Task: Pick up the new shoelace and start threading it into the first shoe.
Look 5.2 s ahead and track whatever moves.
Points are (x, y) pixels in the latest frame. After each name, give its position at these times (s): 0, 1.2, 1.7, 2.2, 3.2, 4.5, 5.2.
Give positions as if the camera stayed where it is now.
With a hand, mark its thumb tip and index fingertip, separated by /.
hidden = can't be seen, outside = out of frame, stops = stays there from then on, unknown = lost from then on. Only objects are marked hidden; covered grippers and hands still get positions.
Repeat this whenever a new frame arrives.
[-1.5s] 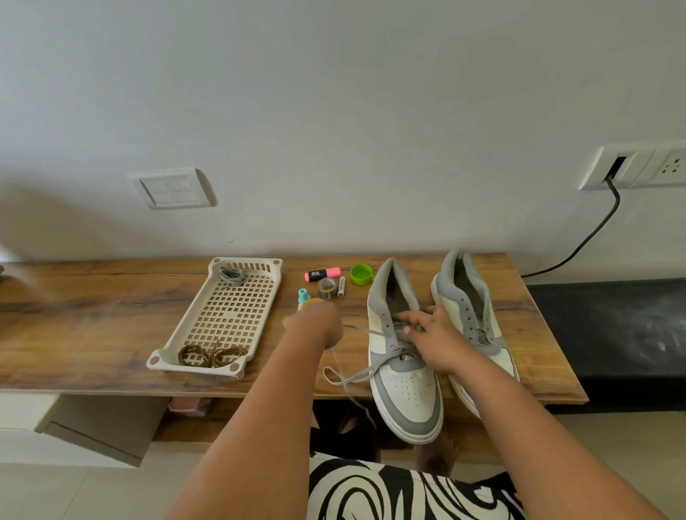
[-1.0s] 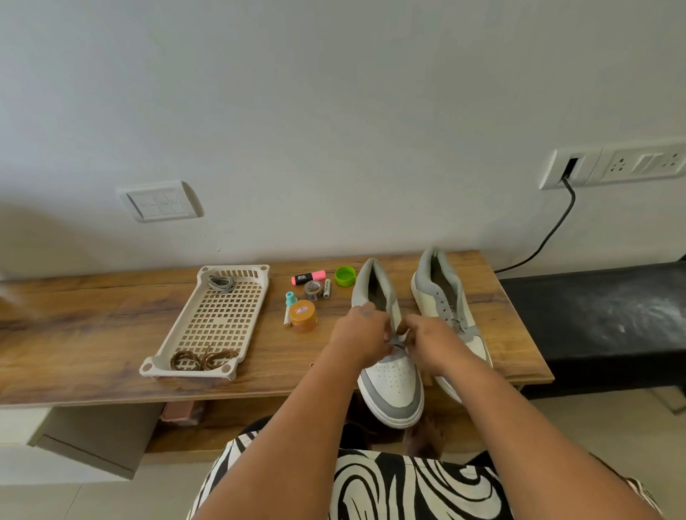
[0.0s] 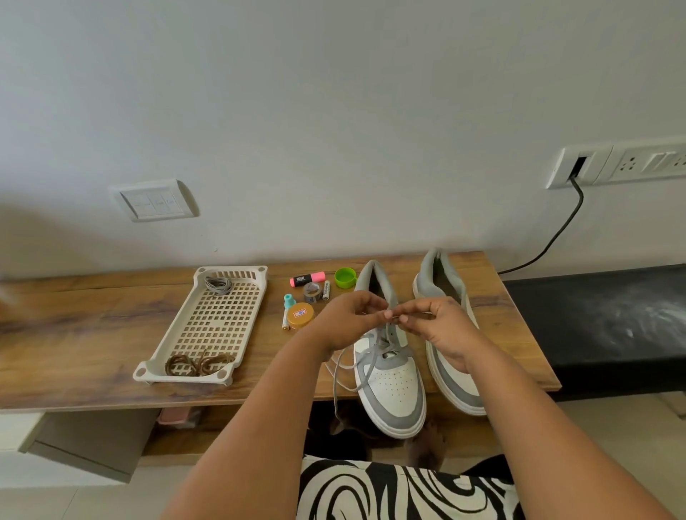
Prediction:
left hand: (391, 315)/(388, 308) (381, 325)/(384, 326) (382, 328)/(385, 329) (387, 328)/(389, 328) (371, 327)/(389, 328) (367, 326)/(388, 331) (378, 339)/(363, 326)
right hand: (399, 322)/(391, 312) (396, 321)/(399, 319) (397, 321)/(398, 318) (404, 331)/(403, 322) (416, 313)/(418, 312) (400, 322)/(406, 316) (393, 328)/(396, 325)

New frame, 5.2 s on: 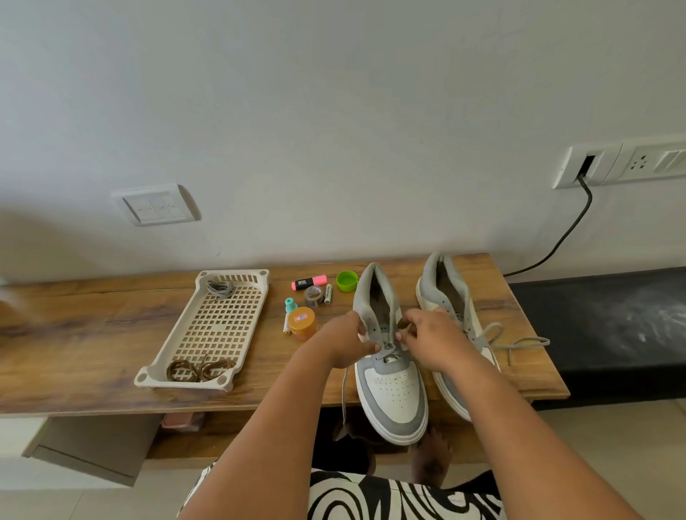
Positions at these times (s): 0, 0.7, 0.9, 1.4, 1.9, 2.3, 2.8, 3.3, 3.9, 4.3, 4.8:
grey shoelace: (389, 348) (387, 347) (388, 347) (437, 317) (395, 345) (392, 334) (388, 336) (389, 337) (389, 340) stops
left hand: (379, 345)/(364, 331) (363, 333)/(355, 339) (354, 323)/(342, 323) (415, 289)/(431, 298) (415, 296)/(420, 315) (380, 284)/(383, 305) (359, 287)/(359, 307) (360, 293)/(357, 309) (380, 316)/(382, 312) (385, 315)/(377, 310) (370, 291)/(360, 287)
right hand: (395, 333)/(397, 331) (402, 333)/(412, 334) (413, 306)/(412, 308) (438, 281)/(427, 288) (417, 299)/(404, 269) (431, 299)/(433, 289) (437, 286)/(440, 298) (441, 297)/(442, 308) (411, 314)/(406, 306) (385, 316)/(383, 317) (388, 310)/(388, 309)

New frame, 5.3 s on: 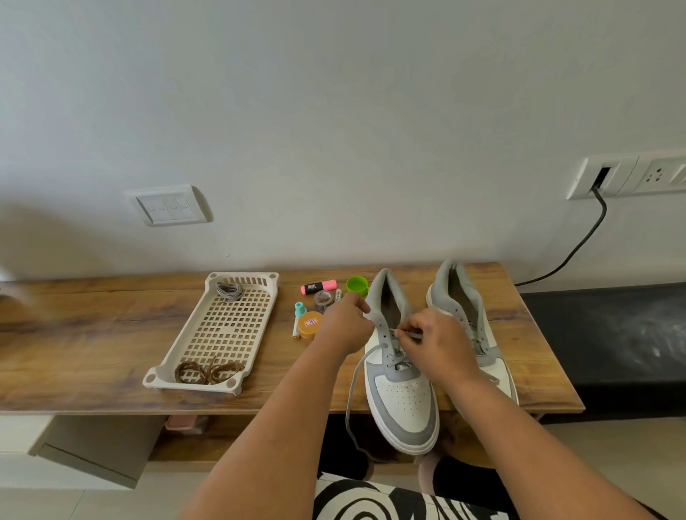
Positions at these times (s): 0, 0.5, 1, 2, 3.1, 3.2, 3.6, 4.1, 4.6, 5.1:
grey shoelace: (398, 354) (389, 352) (391, 363) (392, 361) (390, 357) (391, 359) (400, 342) (395, 348) (399, 340) (399, 338)
left hand: (368, 322)/(369, 313) (369, 318)/(378, 322) (368, 330)/(368, 333) (366, 330)/(365, 330) (375, 334)/(390, 321) (372, 334)/(387, 321) (358, 340)/(386, 324) stops
right hand: (397, 329)/(399, 331) (381, 324)/(375, 316) (398, 326)/(392, 306) (401, 333)/(388, 323) (396, 334)/(397, 329) (402, 335)/(399, 330) (462, 277)/(458, 282) (399, 331)/(395, 335) (425, 310)/(425, 291) (416, 316)/(421, 310)

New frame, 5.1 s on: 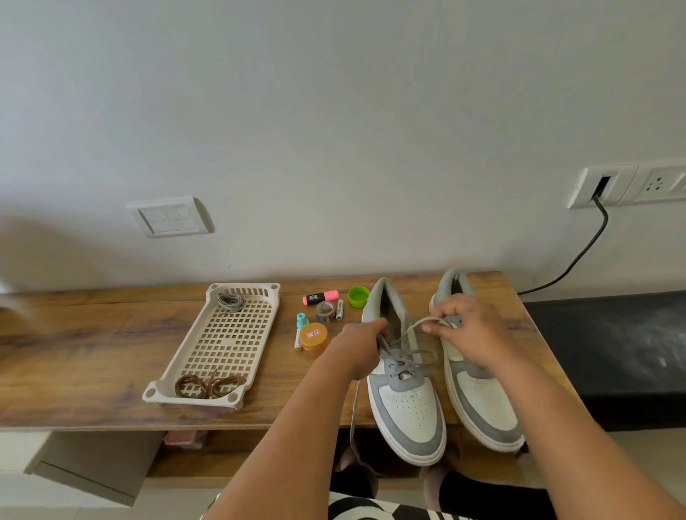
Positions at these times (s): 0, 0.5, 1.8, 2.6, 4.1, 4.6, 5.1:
grey shoelace: (403, 351) (399, 360) (401, 354) (404, 368) stops
left hand: (365, 349)/(386, 337) (373, 342)/(387, 335) (372, 341)/(385, 336) (395, 335)/(402, 355) (401, 321)/(397, 342) (398, 323)/(395, 337) (395, 339)/(402, 340)
right hand: (420, 328)/(425, 321) (393, 347)/(396, 345) (419, 328)/(425, 329) (432, 350)/(429, 337) (443, 330)/(438, 342) (430, 335)/(423, 344) (413, 346)/(417, 357)

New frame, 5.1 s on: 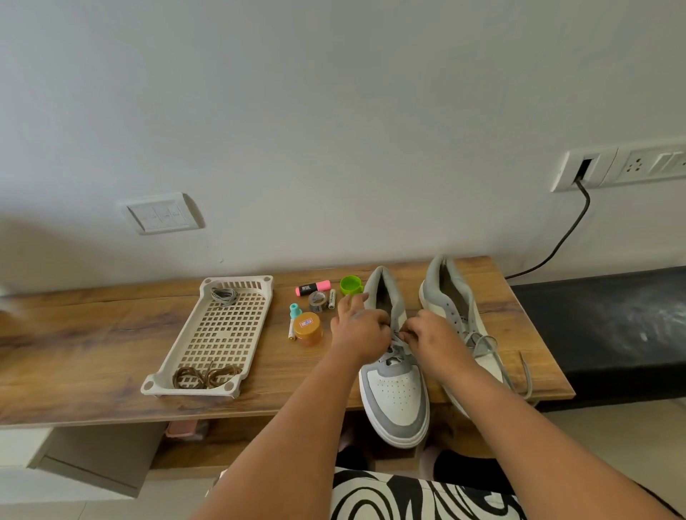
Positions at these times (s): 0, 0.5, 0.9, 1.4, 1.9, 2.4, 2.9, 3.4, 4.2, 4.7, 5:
grey shoelace: (397, 350) (397, 346) (391, 339) (392, 343) (392, 342) (390, 340) (383, 338) (383, 334) (387, 330) (382, 336) (382, 340)
left hand: (384, 324)/(392, 325) (377, 312)/(378, 315) (301, 279)/(314, 279) (379, 290)/(381, 294) (385, 307)/(378, 296) (363, 303)/(362, 315) (374, 293)/(376, 315) (379, 285)/(380, 305) (369, 295)/(371, 313) (367, 296)/(356, 303) (363, 314)/(376, 306)
right hand: (402, 330)/(406, 340) (409, 327)/(389, 310) (419, 322)/(393, 313) (425, 330)/(395, 312) (426, 331)/(392, 313) (423, 332)/(392, 312) (389, 319)/(382, 299) (390, 295)/(386, 303) (416, 304)/(416, 295) (386, 308)/(390, 311) (384, 309)/(384, 310)

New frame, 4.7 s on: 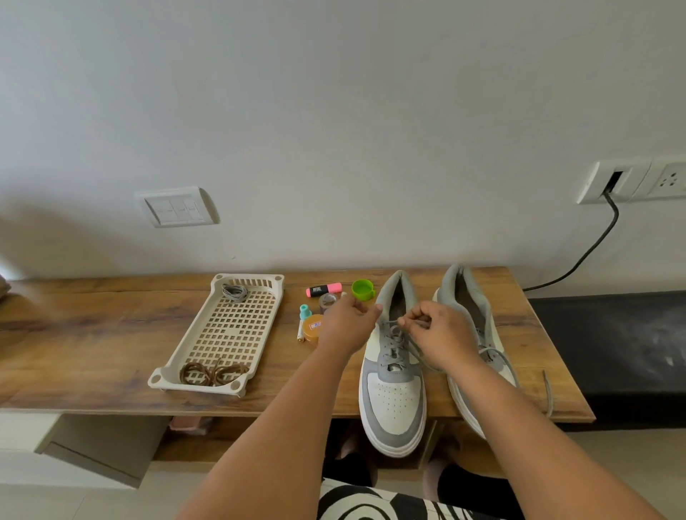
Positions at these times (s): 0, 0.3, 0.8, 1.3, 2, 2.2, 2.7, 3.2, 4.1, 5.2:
left hand: (380, 303)/(368, 310) (376, 321)/(389, 314) (377, 331)/(382, 322) (383, 346)/(382, 337) (370, 314)/(364, 318) (334, 269)/(336, 278) (379, 317)/(376, 324) (383, 329)/(371, 329) (381, 328)/(373, 334) (407, 315)/(399, 337)
right hand: (400, 317)/(404, 320) (397, 318)/(397, 318) (394, 314)/(390, 323) (397, 317)/(390, 329) (388, 325)/(387, 331) (390, 325)/(387, 328) (387, 327)/(387, 329) (386, 328)/(385, 330) (414, 318)/(399, 324) (422, 329)/(397, 320)

